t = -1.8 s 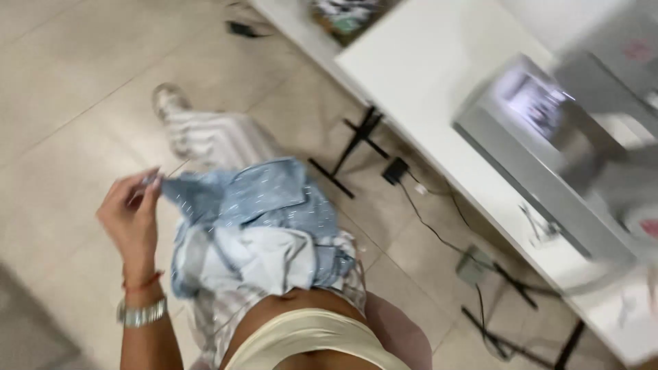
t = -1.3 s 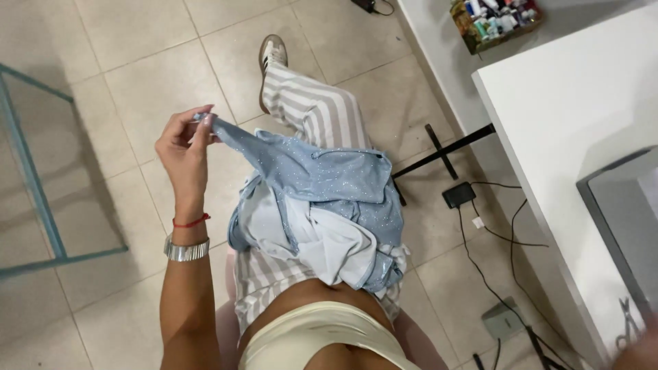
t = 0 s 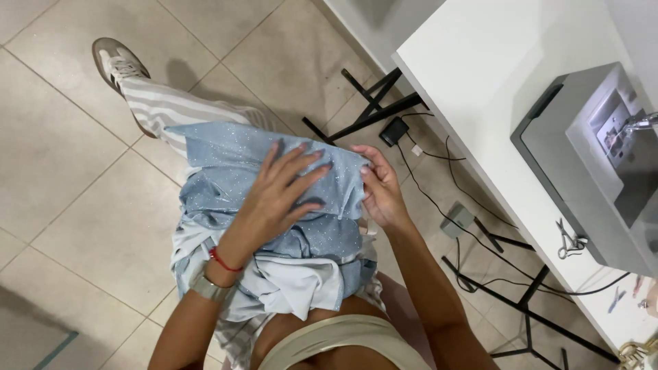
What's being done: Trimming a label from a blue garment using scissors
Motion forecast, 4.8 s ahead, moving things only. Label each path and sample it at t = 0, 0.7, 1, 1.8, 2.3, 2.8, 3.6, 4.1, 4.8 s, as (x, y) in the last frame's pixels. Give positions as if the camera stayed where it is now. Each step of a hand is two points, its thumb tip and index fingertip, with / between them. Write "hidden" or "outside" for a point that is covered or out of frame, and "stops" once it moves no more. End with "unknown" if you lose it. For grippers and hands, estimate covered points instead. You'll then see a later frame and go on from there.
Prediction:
light blue sparkly garment: (272, 216) (276, 215) (275, 214) (271, 217) (269, 216) (267, 216) (240, 208) (264, 202) (265, 199)
left hand: (322, 203)/(331, 168) (296, 128)/(301, 113) (330, 203)/(330, 188) (239, 240)/(246, 236) (295, 259)/(295, 247) (211, 177)/(208, 157) (192, 99)/(185, 95) (187, 123)/(190, 115) (129, 120)/(123, 129)
right hand: (361, 168)/(356, 150) (343, 182)/(340, 161) (354, 175)/(349, 172) (350, 214)/(346, 196) (310, 287)/(301, 262) (326, 273)/(322, 265) (330, 173)/(333, 168) (351, 174)/(356, 173) (361, 180)/(373, 175)

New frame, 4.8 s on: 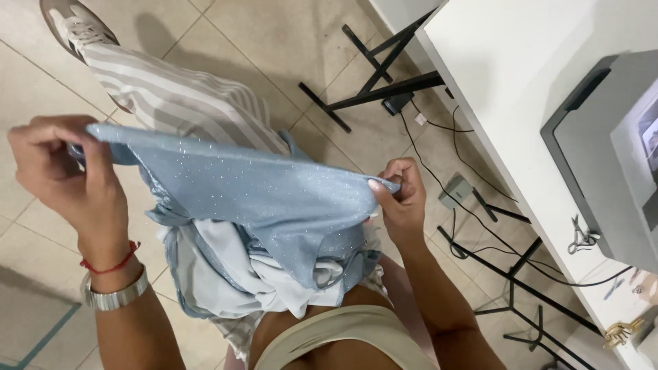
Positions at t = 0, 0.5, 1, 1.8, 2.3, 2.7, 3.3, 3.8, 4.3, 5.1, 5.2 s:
light blue sparkly garment: (262, 211) (256, 189) (263, 193) (241, 204) (239, 207) (236, 208) (240, 206) (247, 210) (269, 236) (255, 224) (256, 223)
left hand: (88, 122)/(80, 136) (335, 205)/(318, 191) (321, 221)/(321, 205) (249, 219)/(248, 214) (244, 214)/(249, 211) (238, 212)/(243, 209) (220, 204)/(219, 204) (198, 206)/(201, 200) (308, 317)/(308, 296) (203, 191)/(193, 171) (205, 191)/(195, 172)
right hand: (371, 182)/(385, 177) (367, 165)/(359, 163) (378, 159)/(374, 152) (296, 232)/(298, 215) (289, 218)/(292, 218) (299, 210)/(299, 210) (324, 198)/(322, 199) (332, 193)/(329, 192) (400, 212)/(400, 215) (246, 242)/(248, 236) (246, 241)/(248, 235)

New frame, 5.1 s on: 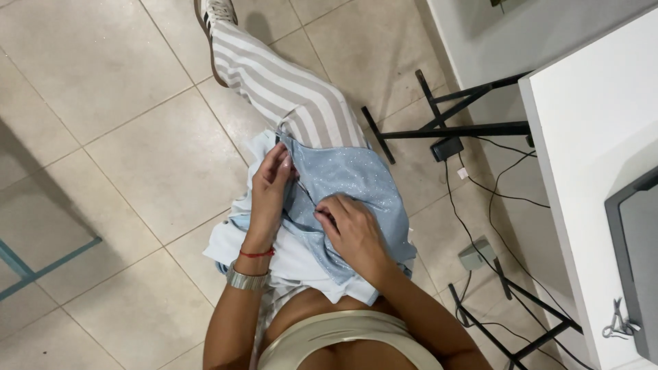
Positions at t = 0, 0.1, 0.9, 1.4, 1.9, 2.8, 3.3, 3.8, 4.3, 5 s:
light blue sparkly garment: (324, 206) (324, 205) (325, 205) (325, 209) (320, 229) (358, 247) (359, 255) (367, 257) (374, 258) (375, 260)
left hand: (288, 163)/(284, 145) (288, 164)/(284, 146) (289, 168)/(283, 147) (294, 166)/(287, 149) (304, 176)/(283, 166) (336, 188)/(337, 184) (334, 215)/(341, 212) (352, 205)/(352, 204) (358, 214)/(354, 217) (347, 213)/(355, 223)
right hand: (316, 216)/(319, 212) (316, 216)/(319, 211) (316, 215)/(317, 210) (314, 213)/(316, 204) (318, 186)/(322, 180) (363, 189)/(360, 188) (361, 193)/(366, 190) (378, 205)/(379, 194) (414, 204)/(405, 202) (402, 198)/(387, 198)

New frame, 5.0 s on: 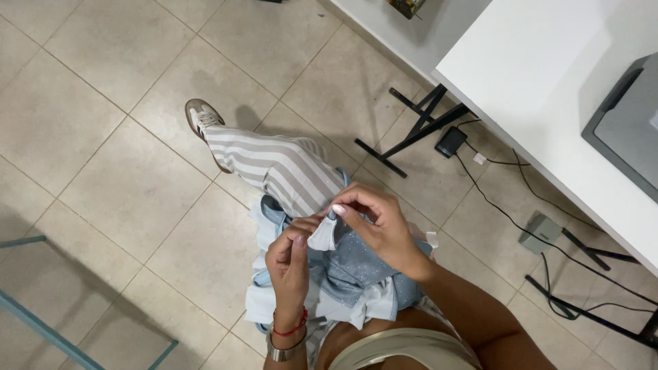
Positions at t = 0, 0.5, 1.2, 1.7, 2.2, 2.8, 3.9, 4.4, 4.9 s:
light blue sparkly garment: (339, 267) (340, 268) (341, 260) (348, 230) (337, 239) (334, 262) hidden (380, 271) (348, 261)
small silver scissors: outside outside outside outside outside outside outside outside (372, 249)
left hand: (301, 236)/(317, 243) (316, 235)/(327, 242) (316, 249)/(325, 213) (302, 252)/(327, 214) (300, 225)/(309, 209) (278, 231)/(299, 249) unknown
right hand: (336, 207)/(329, 212) (336, 206)/(329, 212) (330, 220)/(337, 219) (318, 265)/(319, 256) (330, 272)/(320, 263) (338, 209)/(340, 201) outside (654, 266)/outside (377, 250)/(369, 241)

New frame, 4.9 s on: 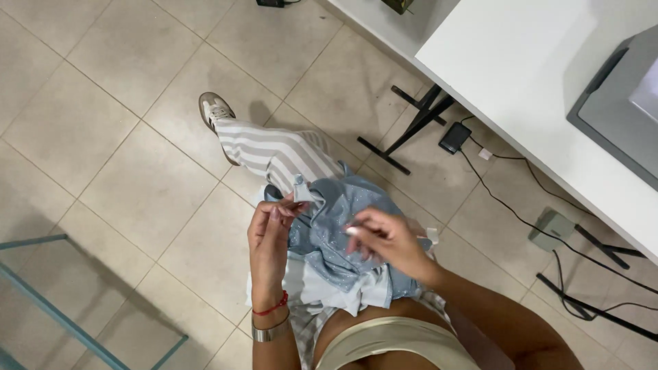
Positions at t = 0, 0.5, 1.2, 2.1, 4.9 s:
light blue sparkly garment: (329, 242) (323, 225) (321, 218) (315, 221) (319, 192)
small silver scissors: (355, 231) (298, 222) (304, 224) (304, 223) hidden
left hand: (272, 209)/(286, 217) (260, 194)/(275, 204) (242, 190)/(257, 197) (240, 199)/(258, 205) unknown
right hand: (359, 232)/(353, 224) (304, 242)/(290, 227) (318, 232)/(306, 243) (313, 234)/(303, 240) outside

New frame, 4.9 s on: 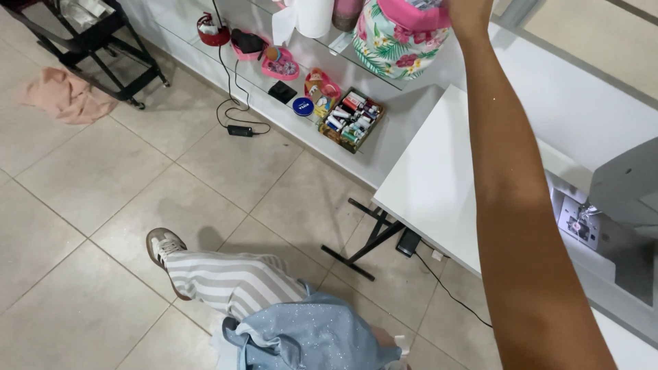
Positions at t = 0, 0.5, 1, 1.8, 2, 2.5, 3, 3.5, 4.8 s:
light blue sparkly garment: (303, 334) (303, 334) (303, 334) outside outside outside outside outside outside
small silver scissors: hidden hidden (360, 200) (326, 347) (421, 218) (426, 227) (429, 219) stops

